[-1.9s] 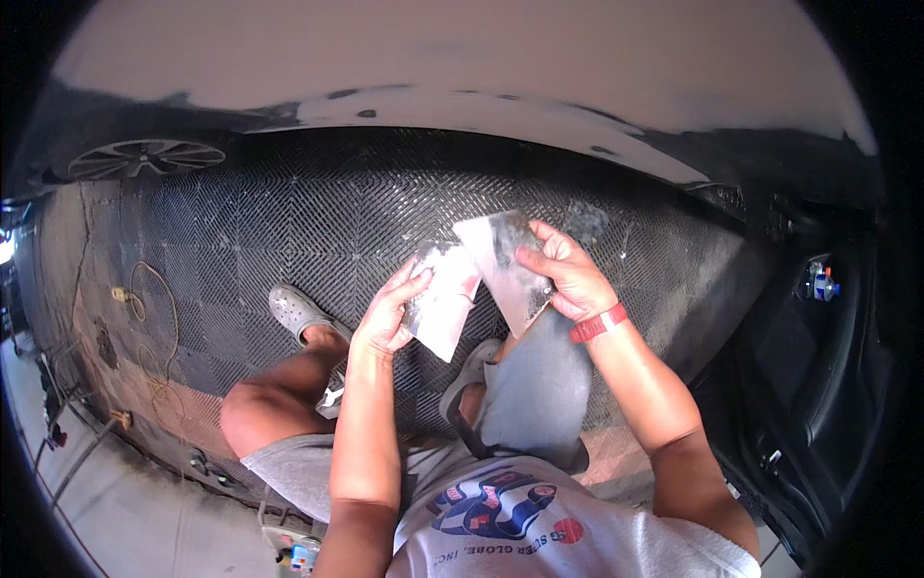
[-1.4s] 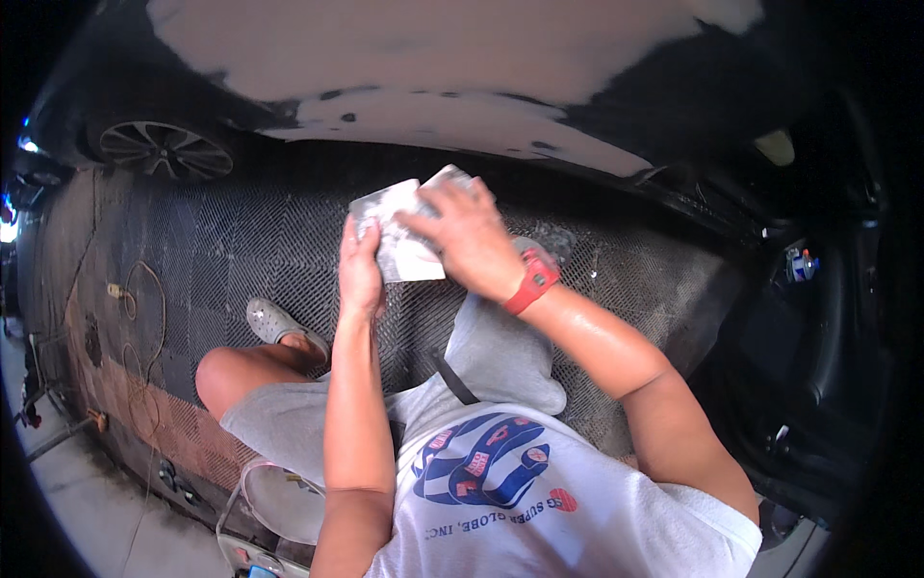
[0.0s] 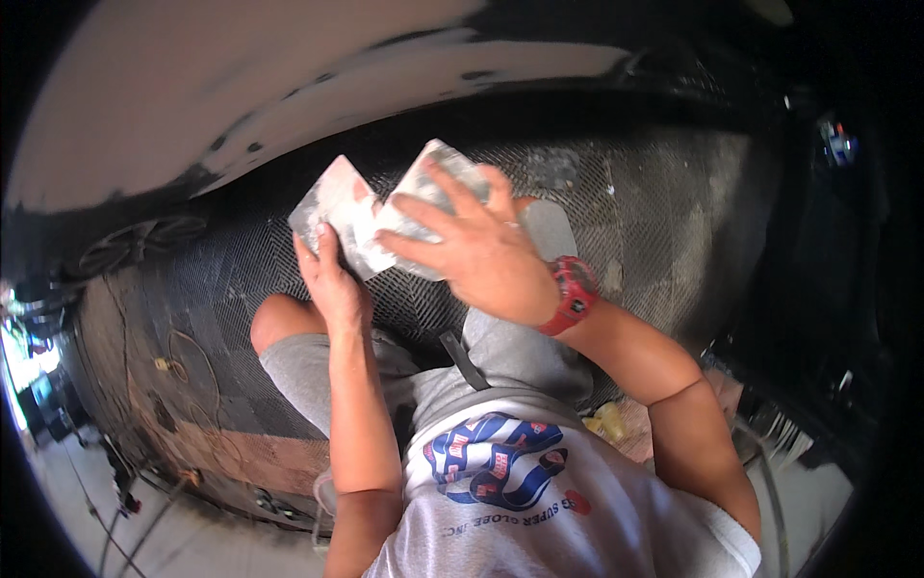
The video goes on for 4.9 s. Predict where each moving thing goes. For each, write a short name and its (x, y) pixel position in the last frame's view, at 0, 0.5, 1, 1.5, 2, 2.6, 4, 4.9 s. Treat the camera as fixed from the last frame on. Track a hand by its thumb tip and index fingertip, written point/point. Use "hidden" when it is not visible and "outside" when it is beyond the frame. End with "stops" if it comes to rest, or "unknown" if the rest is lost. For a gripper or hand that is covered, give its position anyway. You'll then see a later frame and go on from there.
metal putty spreader: (344, 217) (262, 308) (263, 332) (338, 258) (298, 289) (282, 300) (298, 301) (361, 260)
metal putty spreader: (433, 205) (475, 171) (447, 153) (373, 216) (337, 239) (316, 248) (335, 244) (454, 250)
left hand: (323, 225)/(315, 204) (238, 309)/(252, 291) (246, 325)/(262, 327) (308, 260)/(333, 242) (283, 292)/(300, 279) (269, 304)/(282, 286) (282, 300)/(296, 287) (340, 262)/(346, 242)
right hand: (442, 251)/(389, 241) (481, 174)/(479, 149) (459, 152)/(452, 130) (381, 216)/(386, 197) (651, 103)/(606, 91) (508, 102)/(480, 94) (443, 135)/(411, 130) (468, 273)/(438, 244)

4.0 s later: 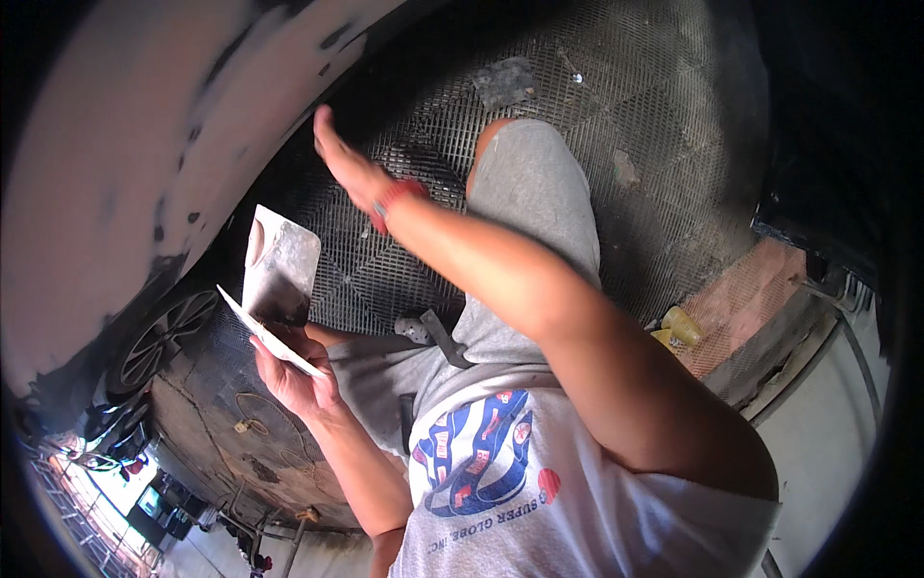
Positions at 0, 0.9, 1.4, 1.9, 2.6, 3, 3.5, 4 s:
metal putty spreader: (269, 334) (312, 269) (298, 282) (299, 242) (286, 379) stops
metal putty spreader: (280, 266) (385, 217) (349, 261) (373, 194) (363, 91) (350, 77) (326, 77) (366, 72)
left hand: (255, 339)/(260, 323) (290, 281)/(293, 258) (281, 285)/(289, 258) (276, 260)/(271, 239) (267, 388)/(274, 367) stops
right hand: (325, 111)/(317, 121) (416, 233)/(363, 219) (368, 320)/(319, 328) (403, 227)/(340, 223) (363, 91)/(372, 77) (346, 67)/(356, 51) (315, 74)/(326, 45) (367, 67)/(372, 54)

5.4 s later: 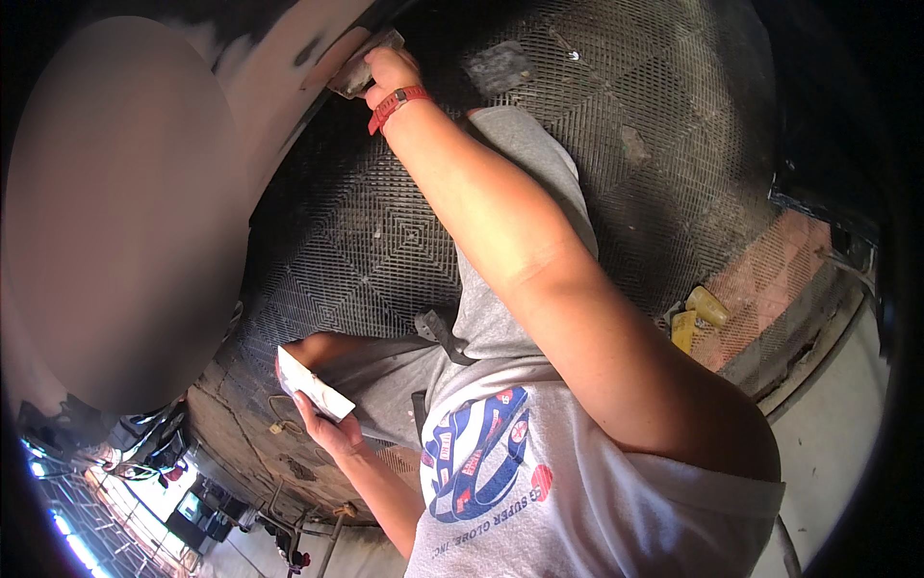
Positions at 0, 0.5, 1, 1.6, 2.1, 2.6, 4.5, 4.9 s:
metal putty spreader: (312, 387) (312, 385) (311, 381) (312, 382) (320, 338) (305, 294) (309, 389) (308, 388)
metal putty spreader: (365, 64) (336, 58) (378, 67) (353, 48) (346, 190) (353, 289) (372, 69) (366, 56)
left hand: (295, 398)/(298, 375) (294, 395)/(299, 376) (292, 391)/(297, 372) (294, 393)/(300, 374) (298, 350)/(295, 330) (292, 309)/(303, 284) (292, 395)/(299, 384) (292, 398)/(299, 381)
right hand: (367, 53)/(369, 41) (331, 30)/(353, 22) (381, 59)/(383, 49) (349, 34)/(357, 27) (379, 220)/(347, 163) (380, 341)/(339, 356) (369, 60)/(367, 48) (366, 45)/(369, 29)

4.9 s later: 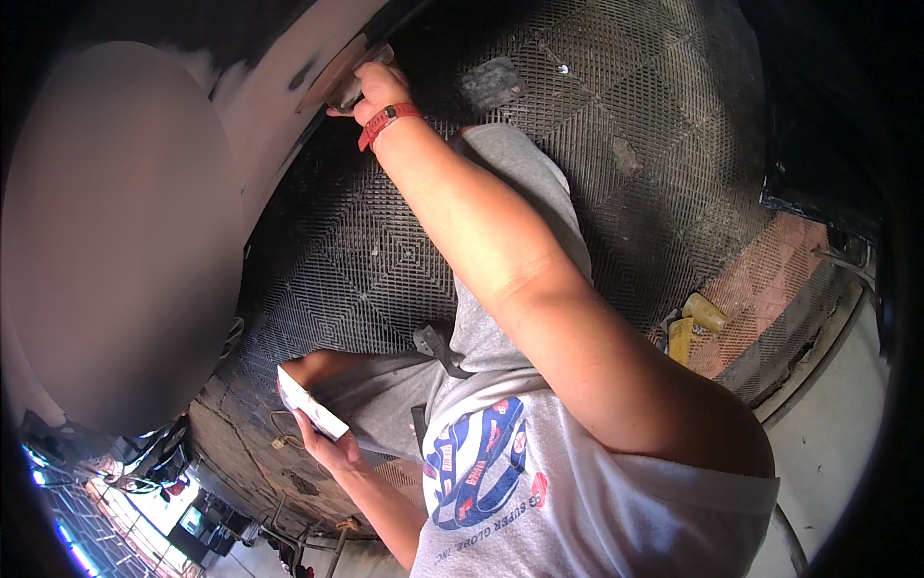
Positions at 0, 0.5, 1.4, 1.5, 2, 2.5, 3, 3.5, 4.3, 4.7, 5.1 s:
metal putty spreader: (358, 78) (335, 68) (359, 76) (358, 75) (338, 87) (342, 103) (326, 98) (307, 109) (323, 118) (282, 124) (333, 127)
right hand: (358, 67)/(361, 50) (320, 64)/(336, 47) (354, 71)/(358, 55) (351, 69)/(356, 52) (331, 89)/(335, 72) (337, 98)/(336, 88) (317, 95)/(321, 82) (296, 117)/(299, 99) (315, 114)/(314, 107) (273, 109)/(280, 98) (320, 131)/(324, 119)

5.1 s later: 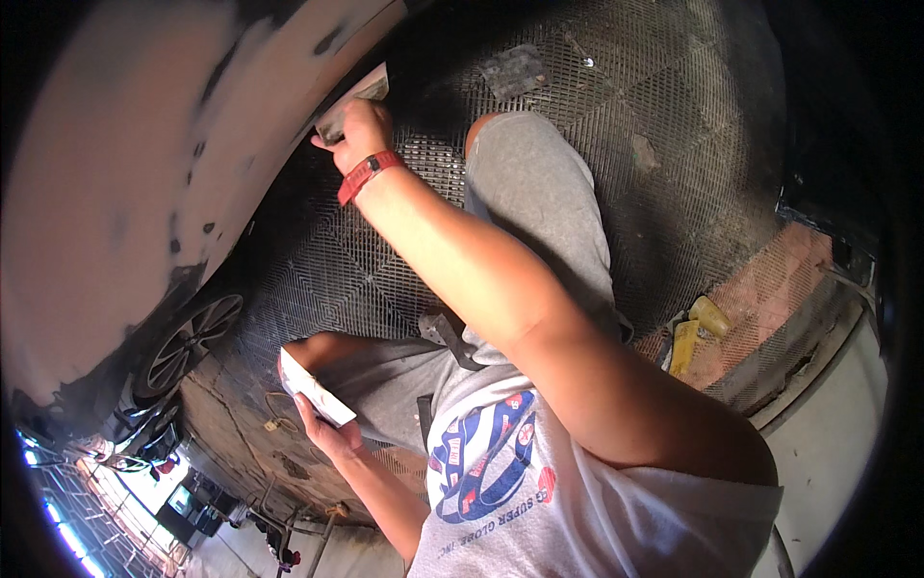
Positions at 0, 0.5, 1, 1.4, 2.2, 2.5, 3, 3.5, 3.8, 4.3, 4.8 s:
metal putty spreader: (315, 389) (314, 389) (314, 388) (314, 389) (314, 386) (314, 385) (314, 388) (315, 386) (314, 383) (308, 335) (322, 301)
metal putty spreader: (352, 100) (340, 92) (305, 88) (366, 77) (334, 60) (381, 71) (388, 52) (366, 39) (339, 65) (408, 272) (390, 281)
left hand: (296, 399)/(300, 376) (296, 396)/(303, 377) (296, 397)/(301, 376) (296, 398)/(300, 377) (295, 397)/(299, 375) (294, 394)/(299, 373) (296, 398)/(300, 377) (295, 397)/(299, 376) (294, 392)/(298, 370) (295, 333)/(309, 308) (304, 316)/(303, 294)
right hand: (338, 103)/(342, 91) (328, 91)/(336, 81) (292, 92)/(297, 81) (362, 76)/(363, 64) (302, 59)/(324, 47) (368, 70)/(371, 60) (385, 47)/(385, 33) (356, 26)/(366, 18) (327, 72)/(333, 68) (407, 266)/(394, 245) (402, 333)/(374, 329)

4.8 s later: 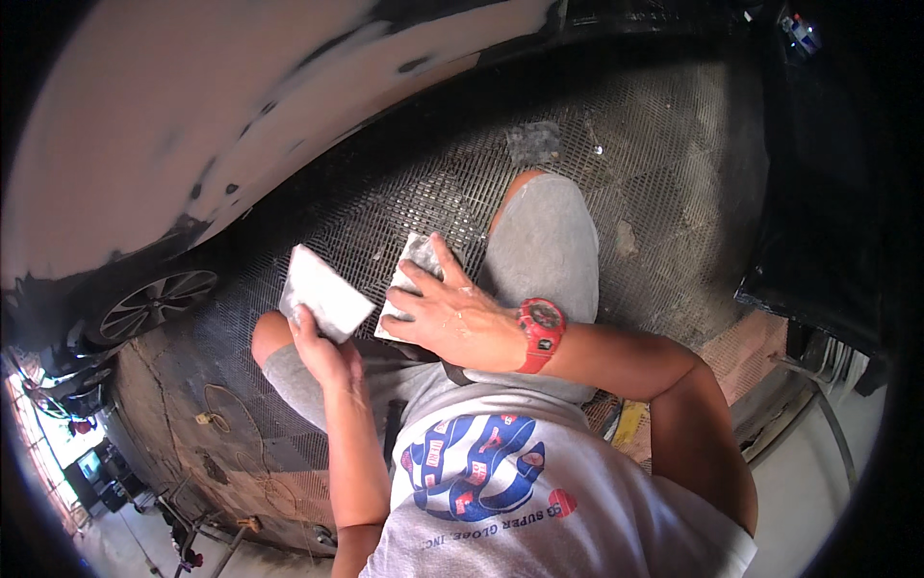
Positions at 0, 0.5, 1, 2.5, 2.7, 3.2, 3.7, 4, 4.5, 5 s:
metal putty spreader: (323, 295) (343, 288) (329, 255) (263, 281) (250, 274) (247, 294) (254, 315) (220, 354) (214, 382) (217, 383)
metal putty spreader: (411, 286) (413, 249) (371, 306) (288, 232) (277, 288) (310, 289) (266, 284) (220, 323) (212, 348) (216, 349)
left hand: (303, 303)/(306, 283) (321, 289)/(332, 268) (305, 265)/(312, 245) (241, 297)/(250, 282) (236, 287)/(246, 274) (225, 294)/(242, 275) (228, 315)/(247, 296) (200, 356)/(210, 338) (199, 379)/(206, 365) (203, 381)/(207, 368)
right hand: (411, 335)/(383, 326) (442, 265)/(394, 241) (402, 309)/(345, 281) (313, 250)/(269, 254) (295, 309)/(259, 309) (304, 315)/(333, 264) (288, 289)/(316, 259) (397, 91)/(463, 87) (256, 112)/(332, 91) (131, 222)/(164, 151)

